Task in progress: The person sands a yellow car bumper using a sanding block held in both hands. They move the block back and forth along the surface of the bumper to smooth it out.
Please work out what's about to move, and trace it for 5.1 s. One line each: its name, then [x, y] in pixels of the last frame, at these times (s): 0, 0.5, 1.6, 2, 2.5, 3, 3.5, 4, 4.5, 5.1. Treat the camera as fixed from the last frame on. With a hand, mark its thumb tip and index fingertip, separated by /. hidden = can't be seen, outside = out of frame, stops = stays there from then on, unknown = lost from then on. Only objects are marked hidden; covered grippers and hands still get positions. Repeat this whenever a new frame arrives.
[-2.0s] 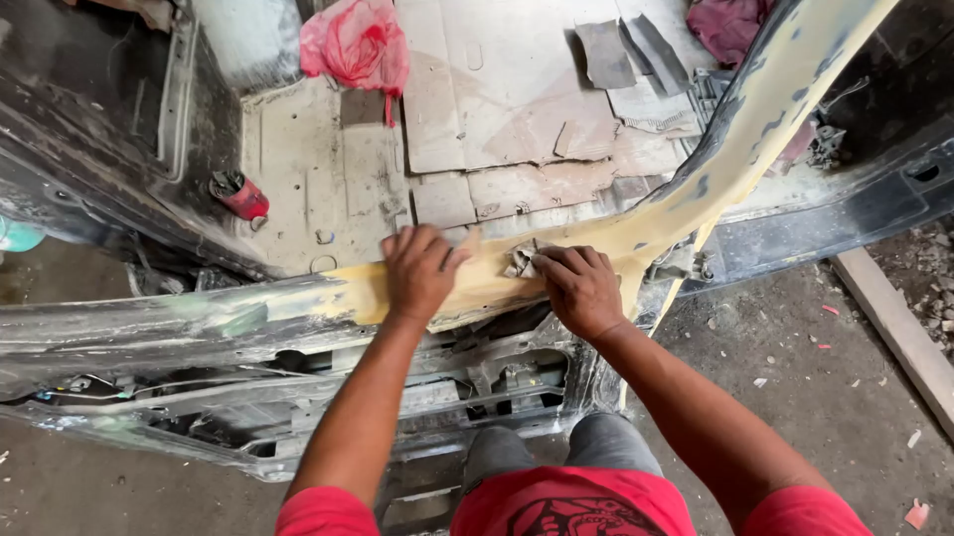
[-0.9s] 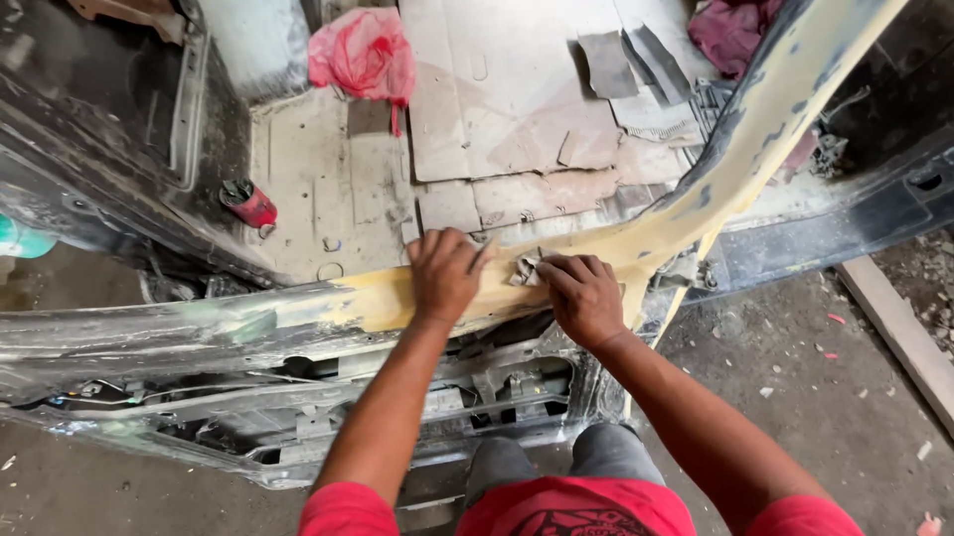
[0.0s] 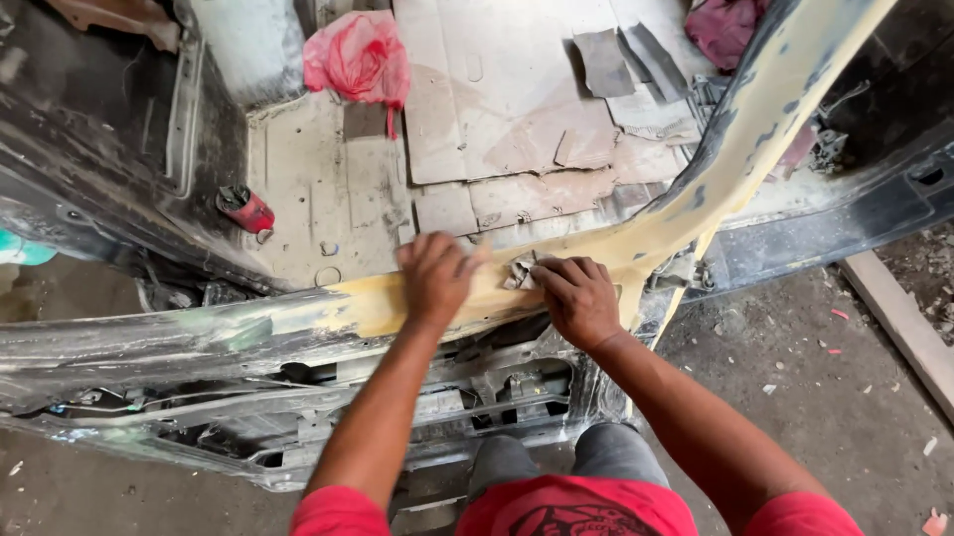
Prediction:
tan-backed sandpaper piece: [475, 255] [457, 259] [469, 262] [502, 259] [466, 270] [517, 255] [459, 270] [516, 259] [458, 275] [390, 292]
left hand: [480, 258]/[461, 260] [465, 271]/[437, 272] [482, 263]/[461, 266] [502, 262]/[483, 263] [476, 267]/[453, 274] [522, 255]/[499, 259] [466, 274]/[446, 278] [513, 257]/[502, 261] [463, 276]/[446, 279] [403, 292]/[379, 295]

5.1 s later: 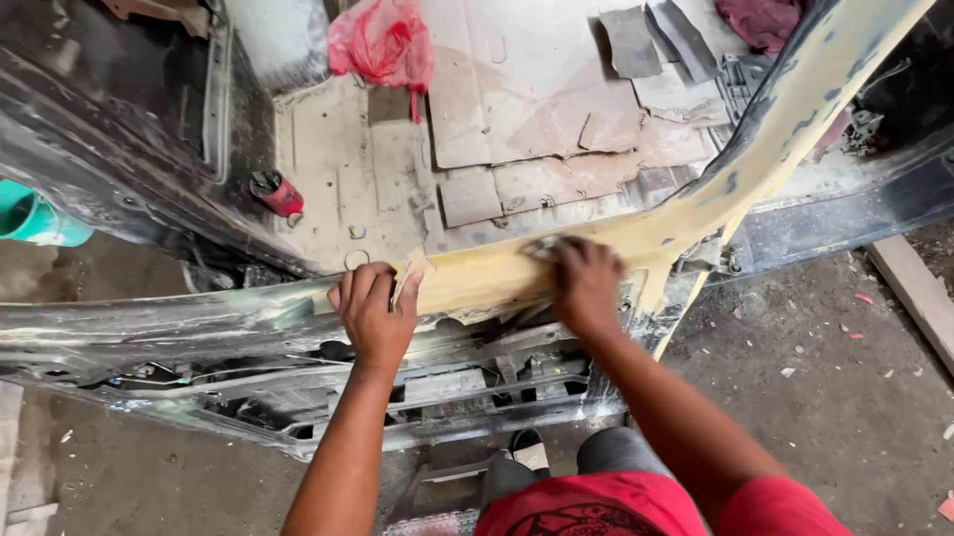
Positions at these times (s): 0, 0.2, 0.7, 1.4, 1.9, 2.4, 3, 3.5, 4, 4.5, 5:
tan-backed sandpaper piece: [408, 275] [378, 285] [417, 272] [468, 248] [518, 240] [532, 242] [505, 235] [561, 229] [533, 240] [467, 252] [486, 253]
small crumpled grey rag: [544, 249] [555, 249] [581, 251] [570, 247] [568, 250] [573, 251] stops
left hand: [421, 276]/[398, 278] [391, 290]/[369, 288] [418, 277]/[398, 274] [482, 255]/[461, 252] [510, 241]/[494, 245] [524, 247]/[514, 248] [506, 250]/[485, 250] [545, 234]/[526, 240] [537, 250]/[517, 249] [481, 256]/[456, 257] [484, 256]/[464, 258]
right hand: [556, 262]/[556, 243] [400, 330]/[388, 321] [610, 260]/[589, 249] [586, 264]/[577, 246] [572, 282]/[578, 250] [588, 265]/[584, 249] [590, 258]/[584, 239] [602, 263]/[590, 245] [601, 265]/[590, 248] [597, 263]/[587, 247] [594, 261]/[586, 244]

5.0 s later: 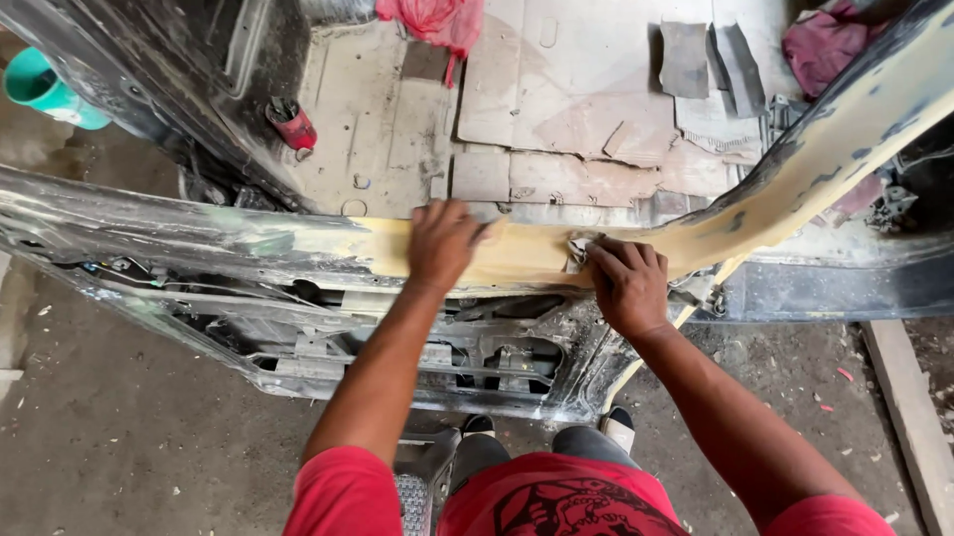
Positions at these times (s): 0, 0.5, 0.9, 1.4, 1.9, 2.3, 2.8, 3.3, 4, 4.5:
tan-backed sandpaper piece: [490, 231] [495, 231] [496, 230] [502, 221] [512, 226] [499, 230] [510, 224] [491, 229] [516, 231] [500, 229]
small crumpled grey rag: [580, 250] [582, 253] [583, 251] [542, 243] [575, 247] [578, 246] [579, 242] [565, 251] stops
left hand: [487, 233]/[468, 230] [499, 233]/[481, 233] [501, 226]/[482, 228] [506, 229]/[490, 232] [510, 231]/[487, 228] [499, 222]/[484, 226] [504, 225]/[492, 229] [505, 227]/[482, 225] [504, 232]/[496, 233] [510, 220]/[488, 229]
right hand: [593, 264]/[589, 245] [594, 264]/[591, 247] [597, 265]/[592, 244] [557, 256]/[550, 239] [588, 263]/[586, 246] [591, 262]/[588, 246] [590, 257]/[589, 241] [580, 267]/[576, 245] stops

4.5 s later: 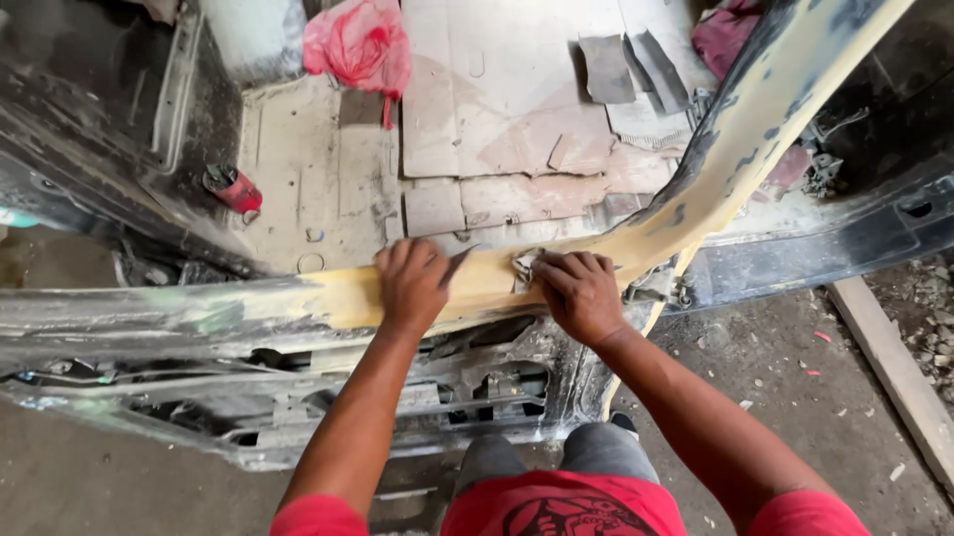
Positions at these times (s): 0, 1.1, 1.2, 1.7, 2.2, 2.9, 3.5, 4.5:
tan-backed sandpaper piece: [456, 262] [474, 260] [490, 265] [354, 279] [306, 296] [314, 289] [487, 254] [542, 250]
small crumpled grey rag: [526, 268] [531, 269] [524, 274] [390, 294] [448, 265] [550, 246] [567, 260] [568, 270]
left hand: [465, 251]/[445, 264] [475, 264]/[454, 265] [484, 259]/[473, 259] [368, 276]/[350, 275] [320, 301]/[304, 297] [328, 294]/[317, 293] [484, 261]/[467, 262] [550, 249]/[525, 254]
right hand: [544, 283]/[537, 264] [546, 280]/[540, 263] [543, 286]/[536, 268] [408, 309]/[387, 306] [460, 284]/[455, 266] [529, 266]/[543, 248] [587, 274]/[573, 270] [585, 289]/[578, 271]

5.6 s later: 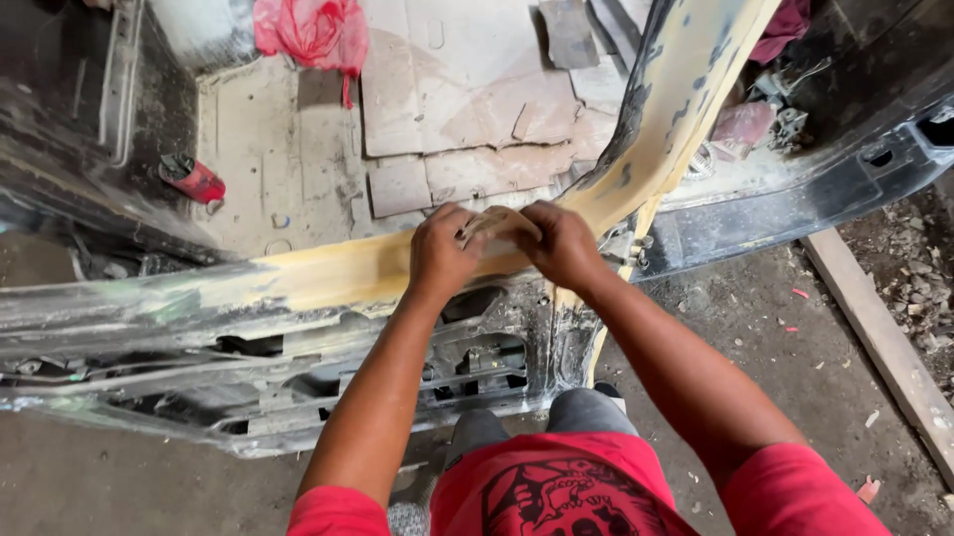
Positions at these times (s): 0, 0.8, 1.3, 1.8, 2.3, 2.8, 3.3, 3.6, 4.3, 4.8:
tan-backed sandpaper piece: [504, 223] [493, 225] [497, 222] [491, 226] [464, 230] [474, 220] [592, 205] [602, 202] [531, 227] [476, 237]
small crumpled grey rag: [467, 232] hidden hidden hidden hidden [498, 306] [526, 231] [421, 251] [275, 272] [239, 277]
left hand: [487, 234]/[475, 223] [450, 245]/[424, 222] [448, 244]/[424, 225] [440, 248]/[421, 224] [439, 251]/[420, 222] [497, 277]/[497, 259] [551, 253]/[547, 239] [432, 257]/[444, 247] [285, 290]/[293, 272] [243, 304]/[240, 284]
right hand: [512, 243]/[510, 236] [501, 226]/[500, 215] [510, 223]/[508, 214] [496, 223]/[503, 219] [467, 222]/[476, 224] [475, 226]/[477, 219] [588, 218]/[593, 207] [603, 212]/[604, 201] [544, 241]/[551, 198] [483, 259]/[474, 238]

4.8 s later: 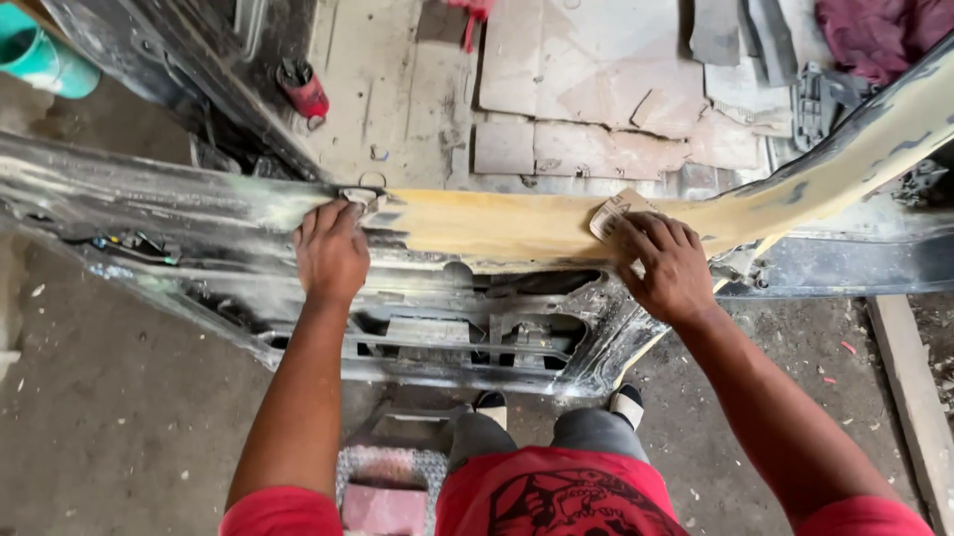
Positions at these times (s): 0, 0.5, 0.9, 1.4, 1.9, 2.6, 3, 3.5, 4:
tan-backed sandpaper piece: [620, 217] [594, 227] [566, 243] [494, 245] [435, 247] [464, 245] [453, 245] [416, 244] [424, 246]
small crumpled grey rag: [358, 201] [363, 200] [364, 203] [363, 204] [367, 204] [370, 203] stops
left hand: [355, 229]/[357, 208] [359, 228]/[359, 205] [362, 231]/[362, 208] [365, 230]/[360, 208] [368, 229]/[363, 207] [373, 232]/[367, 209] stops
right hand: [619, 241]/[619, 218] [612, 250]/[594, 234] [585, 254]/[558, 230] [502, 254]/[485, 225] [458, 248]/[434, 226] [475, 249]/[461, 225] [466, 253]/[443, 231] [442, 248]/[422, 231] [434, 259]/[427, 230]

